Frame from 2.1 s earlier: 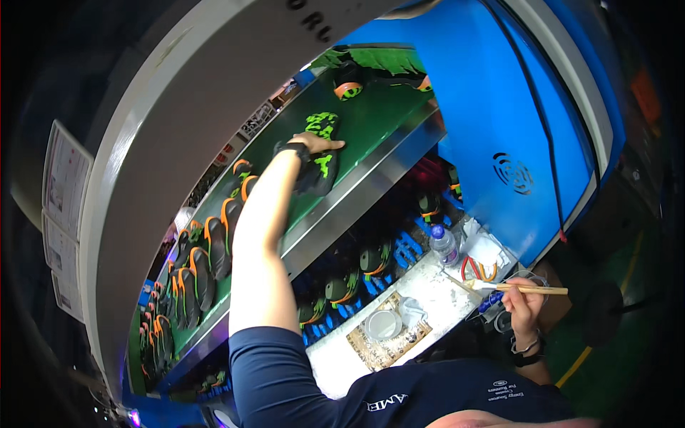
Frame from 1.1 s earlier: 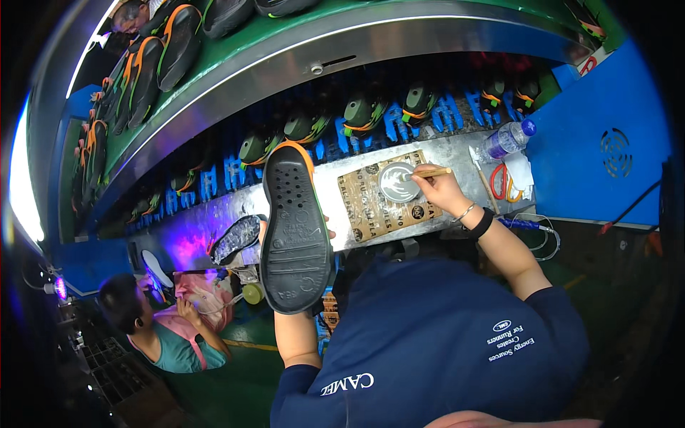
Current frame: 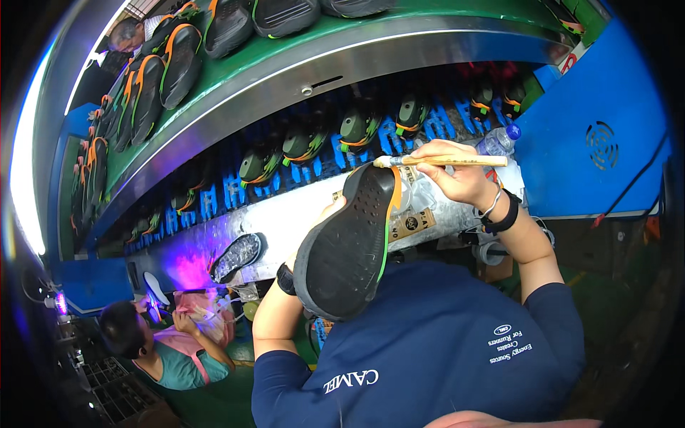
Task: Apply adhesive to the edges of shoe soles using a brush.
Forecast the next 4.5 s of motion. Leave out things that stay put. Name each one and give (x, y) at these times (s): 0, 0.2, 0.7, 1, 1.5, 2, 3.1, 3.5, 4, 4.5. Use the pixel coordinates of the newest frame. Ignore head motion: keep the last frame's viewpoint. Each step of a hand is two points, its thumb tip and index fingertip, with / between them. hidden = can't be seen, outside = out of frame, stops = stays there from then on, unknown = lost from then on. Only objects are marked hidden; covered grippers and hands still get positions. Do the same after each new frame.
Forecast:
wooden-handled glue brush: (441, 160) (447, 161) (463, 155) (462, 176) (468, 178) (465, 177) (470, 160) (506, 158) (574, 217) (578, 226)
black sole with orange and green trim: (348, 242) (346, 240) (359, 239) (361, 236) (365, 236) (373, 230) (371, 235) (379, 218) (477, 9) outside
left hand: (339, 199)/(363, 202) (340, 196)/(364, 198) (358, 192)/(372, 183) (364, 190)/(373, 172) (375, 186)/(377, 167) (380, 183)/(379, 152) (380, 190)/(370, 150) (383, 161)/(403, 166) outside outside
right hand: (422, 165)/(419, 157) (430, 166)/(427, 159) (449, 162)/(444, 153) (450, 181)/(446, 172) (462, 177)/(455, 168) (449, 184)/(444, 178) (457, 165)/(453, 155) (497, 158)/(498, 141) (574, 218)/(574, 206) (576, 226)/(576, 216)

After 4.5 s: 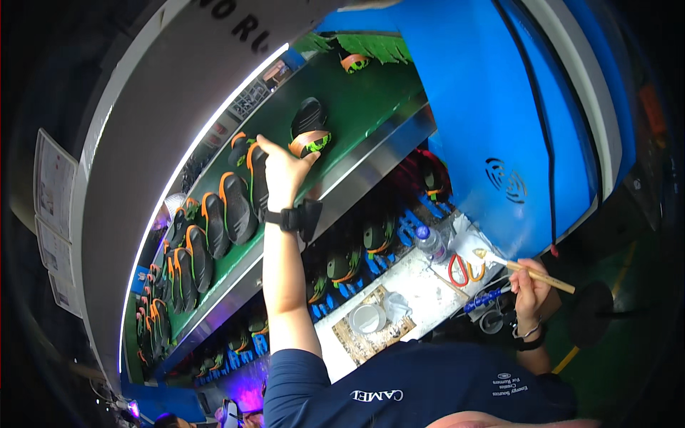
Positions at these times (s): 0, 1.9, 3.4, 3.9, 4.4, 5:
wooden-handled glue brush: (527, 271) (394, 301) (358, 321) (363, 320) (356, 318) (338, 312)
black sole with orange and green trim: (259, 180) (251, 342) (284, 315) (288, 315) (292, 309) (304, 317)
left hand: (310, 153)/(259, 137) (238, 358)/(246, 322) (305, 352)/(292, 331) (305, 347)/(295, 330) (299, 336)/(283, 305) (306, 345)/(294, 307)
right hand: (524, 273)/(521, 262) (383, 309)/(383, 306) (352, 328)/(347, 323) (356, 328)/(352, 323) (349, 324)/(342, 320) (329, 316)/(324, 312)

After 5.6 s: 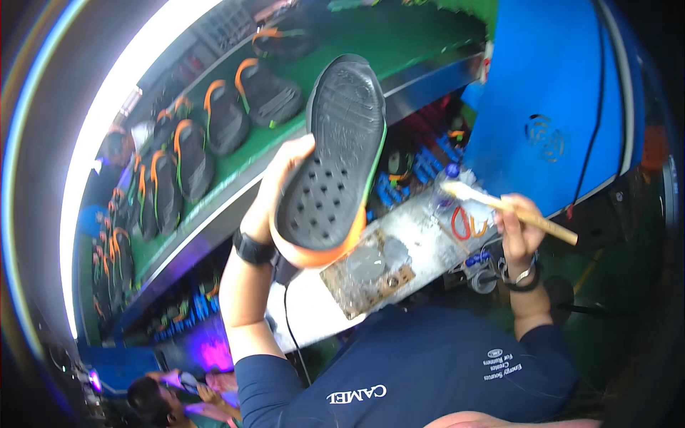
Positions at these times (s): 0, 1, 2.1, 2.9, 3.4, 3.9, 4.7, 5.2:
wooden-handled glue brush: (510, 210) (511, 224) (486, 240) (395, 243) (397, 247) (396, 256) (419, 239) (407, 246)
black sole with orange and green trim: (268, 94) (259, 83) (237, 120) (263, 290) (277, 252) (287, 250) (315, 269) (297, 242)
left hand: (316, 145)/(347, 149) (289, 93)/(240, 93) (208, 116)/(222, 109) (275, 317)/(262, 288) (318, 294)/(296, 266) (314, 297)/(286, 259) (305, 263)/(255, 251) (316, 283)/(284, 245)
right hand: (507, 212)/(507, 197) (508, 225)/(503, 215) (474, 244)/(472, 237) (385, 252)/(385, 250) (386, 256)/(380, 250) (384, 267)/(376, 258) (387, 256)/(381, 249) (392, 256)/(385, 248)

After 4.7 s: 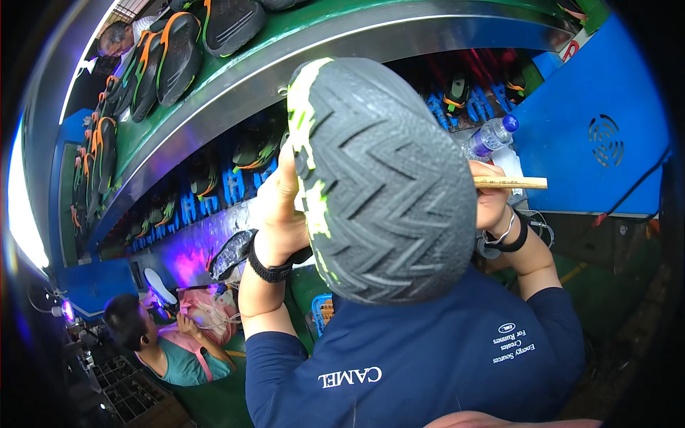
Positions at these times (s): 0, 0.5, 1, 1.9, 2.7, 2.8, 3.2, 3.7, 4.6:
wooden-handled glue brush: (492, 182) (478, 185) (465, 174) (479, 161) (564, 240) (562, 256) (567, 247) (559, 218) (483, 196)
black sole with orange and green trim: (377, 180) (343, 139) (342, 127) (371, 159) outside outside outside outside hidden
black sole with orange and green trim: outside outside outside outside outside outside outside outside (329, 142)
left hand: (339, 170)/(286, 137) (344, 199)/(314, 142) (362, 178)/(326, 104) (379, 198)/(349, 118) outside outside outside outside (309, 49)/(378, 75)
right hand: (448, 188)/(444, 177) (455, 191)/(451, 178) (443, 175)/(440, 166) (451, 156)/(450, 146) (562, 238)/(562, 229) (562, 256)/(562, 248) (567, 244)/(566, 239) (557, 216)/(557, 209) (460, 195)/(460, 189)

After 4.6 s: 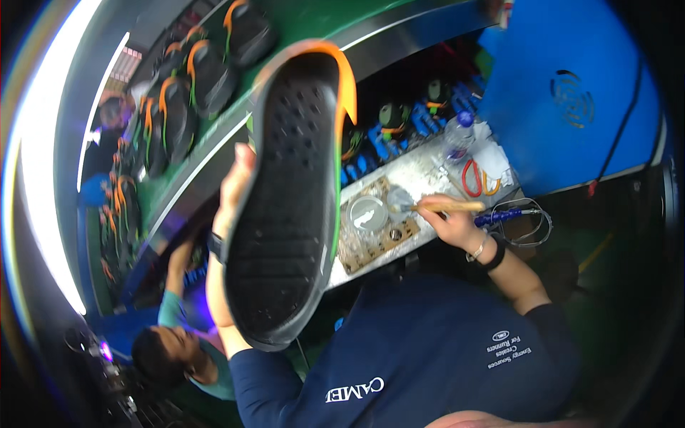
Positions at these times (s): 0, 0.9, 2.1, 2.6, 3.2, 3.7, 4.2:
wooden-handled glue brush: (447, 207) (399, 205) (387, 190) (398, 181) (401, 193) (393, 189) (391, 235)
black sole with orange and green trim: (291, 195) (304, 269) (296, 283) (299, 279) (293, 276) (296, 277) (294, 269)
left hand: (225, 147)/(295, 138) (288, 240)/(311, 235) (292, 236)/(318, 228) (299, 230)/(320, 217) (295, 227)/(308, 201) (301, 226)/(309, 196) (297, 216)/(302, 185)
right hand: (422, 213)/(422, 206) (391, 214)/(394, 212) (374, 199)/(369, 193) (387, 188)/(381, 182) (394, 198)/(387, 190) (382, 195)/(376, 188) (378, 241)/(371, 235)

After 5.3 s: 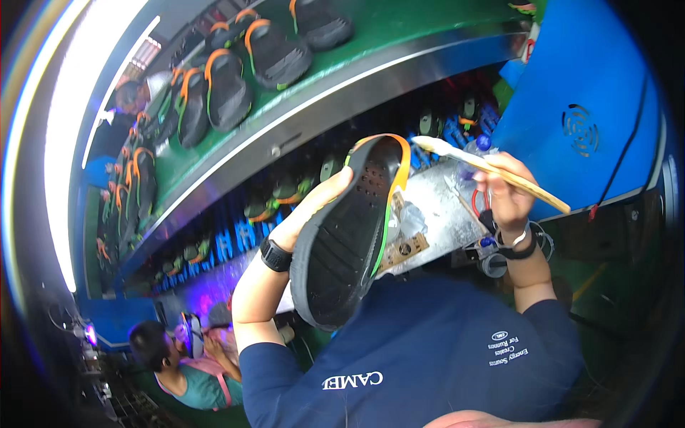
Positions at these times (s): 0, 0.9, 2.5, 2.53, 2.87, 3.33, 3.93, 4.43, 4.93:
wooden-handled glue brush: (490, 170) (561, 228) (558, 233) (560, 235) (555, 245) (414, 216) (419, 202) (412, 198) (423, 225)
black sole with orange and green trim: (347, 232) outside outside outside outside hidden hidden hidden hidden
black sole with orange and green trim: (321, 21) (321, 21) outside outside outside (283, 242) (280, 213) (294, 186) (297, 193)
left hand: (343, 171)/(368, 175) outside outside outside outside (278, 273)/(270, 234) (313, 249)/(291, 219) (327, 248)/(307, 204) (317, 248)/(307, 227)
right hand: (490, 176)/(488, 158) (560, 227)/(558, 218) (557, 233)/(554, 225) (558, 236)/(554, 227) (549, 242)/(548, 233) (404, 222)/(404, 218) (408, 208)/(404, 199) (397, 207)/(392, 196) (410, 234)/(405, 226)

